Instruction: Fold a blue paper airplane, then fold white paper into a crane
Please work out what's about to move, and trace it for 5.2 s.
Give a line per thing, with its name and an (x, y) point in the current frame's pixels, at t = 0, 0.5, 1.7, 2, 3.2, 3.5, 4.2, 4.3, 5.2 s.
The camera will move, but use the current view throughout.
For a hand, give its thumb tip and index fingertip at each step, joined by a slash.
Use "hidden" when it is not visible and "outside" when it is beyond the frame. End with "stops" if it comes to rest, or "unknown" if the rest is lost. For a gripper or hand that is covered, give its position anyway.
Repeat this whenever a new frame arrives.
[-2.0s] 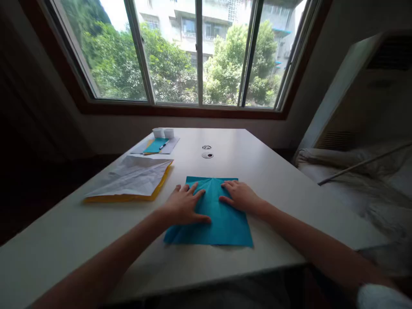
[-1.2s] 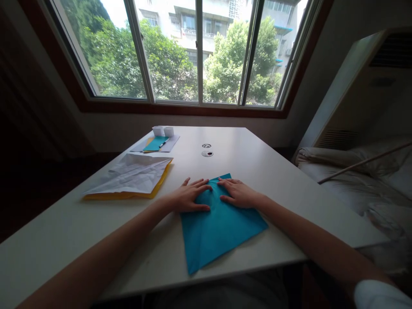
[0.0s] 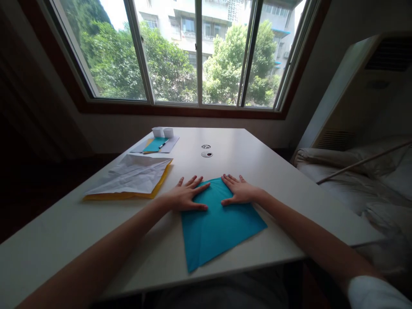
blue sheet of folding paper: (218, 220) (219, 213) (224, 192) (223, 187) (221, 194) (220, 194) (222, 198) stops
left hand: (204, 209)/(209, 183) (188, 202)/(193, 186) (200, 191)/(191, 177) (200, 191)/(196, 183) (193, 189)/(195, 190) (193, 190)/(193, 192) (191, 193)/(197, 195) (188, 194)/(198, 195) (206, 202)/(209, 202)
right hand: (222, 204)/(221, 177) (227, 200)/(227, 173) (239, 191)/(240, 172) (237, 189)/(241, 177) (240, 186)/(242, 183) (240, 186)/(240, 184) (244, 186)/(237, 186) (244, 184)/(237, 186) (232, 195)/(221, 191)

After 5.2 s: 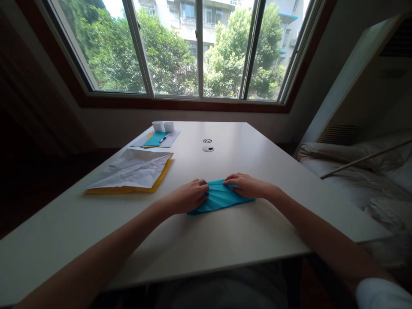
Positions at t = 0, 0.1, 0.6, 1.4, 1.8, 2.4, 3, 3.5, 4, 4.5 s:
blue sheet of folding paper: (221, 195) (219, 196) (215, 197) (217, 191) (219, 188) (214, 181) (217, 177) stops
left hand: (207, 197)/(209, 197) (210, 200)/(211, 195) (203, 212)/(206, 184) (188, 209)/(195, 170) (206, 200)/(204, 200) (196, 171)/(198, 170) (193, 167)/(193, 160) (193, 167)/(192, 159) stops
right hand: (234, 190)/(222, 186) (227, 196)/(217, 186) (227, 211)/(217, 182) unknown

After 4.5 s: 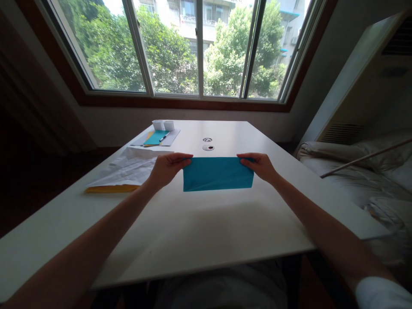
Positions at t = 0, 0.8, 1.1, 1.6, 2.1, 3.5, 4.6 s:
blue sheet of folding paper: (218, 173) (218, 174) (217, 172) (218, 179) (218, 189) stops
left hand: (193, 162)/(192, 156) (192, 163)/(192, 156) (190, 161)/(191, 156) (192, 166)/(193, 162) (193, 178)/(197, 180) (212, 192)/(208, 184) (214, 179)/(208, 185)
right hand: (242, 161)/(237, 156) (241, 162)/(237, 157) (244, 161)/(241, 157) (241, 164)/(237, 161) (235, 176)/(233, 175) (230, 189)/(230, 181) (225, 178)/(231, 179)

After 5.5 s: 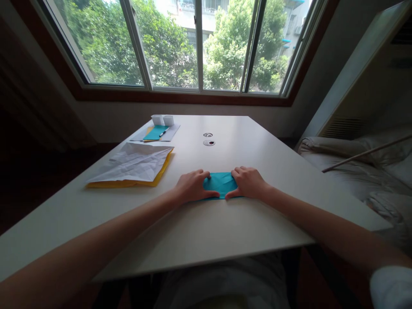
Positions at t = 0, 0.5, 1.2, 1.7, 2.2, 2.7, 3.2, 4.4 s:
blue sheet of folding paper: (220, 185) (219, 185) (214, 185) (214, 185) (218, 185) (213, 191) (215, 185) (222, 198)
left hand: (220, 196)/(210, 179) (210, 201)/(209, 176) (199, 199)/(194, 172) (199, 198)/(192, 171) (197, 197)/(192, 172) (197, 183)/(195, 178) (195, 170)/(194, 168) (215, 186)/(213, 180)
right hand: (224, 196)/(235, 179) (233, 198)/(234, 176) (219, 188)/(215, 176) (218, 188)/(218, 171) (240, 184)/(237, 169) (232, 176)/(234, 174) (237, 166)/(232, 171) (224, 209)/(221, 186)

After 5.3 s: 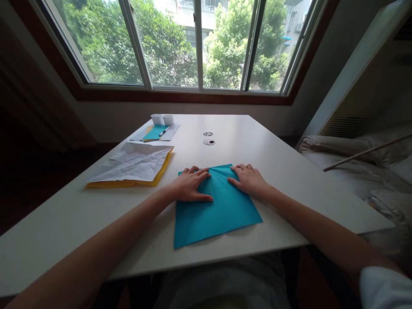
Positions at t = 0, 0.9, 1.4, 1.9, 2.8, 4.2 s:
left hand: (212, 201)/(212, 176) (214, 191)/(212, 178) (209, 187)/(211, 174) (208, 187)/(211, 175) (210, 187)/(212, 185) (210, 190)/(210, 184)
right hand: (227, 179)/(231, 167) (227, 168)/(230, 166) (230, 177)/(220, 173) (226, 188)/(215, 185) (226, 196)/(217, 192) (226, 182)/(231, 174)

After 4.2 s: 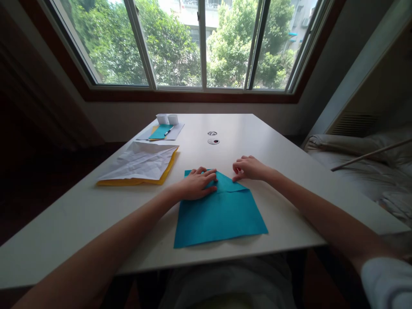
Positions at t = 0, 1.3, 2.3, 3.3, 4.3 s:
blue sheet of folding paper: (218, 209) (233, 200) (240, 185) (237, 178) (227, 177)
left hand: (216, 189)/(216, 183) (217, 186)/(212, 181) (211, 200)/(219, 189) (211, 194)/(219, 187) (210, 185)/(214, 183)
right hand: (232, 181)/(236, 173) (229, 185)/(228, 181) (227, 194)/(223, 174) (234, 184)/(224, 178) (231, 187)/(217, 188)

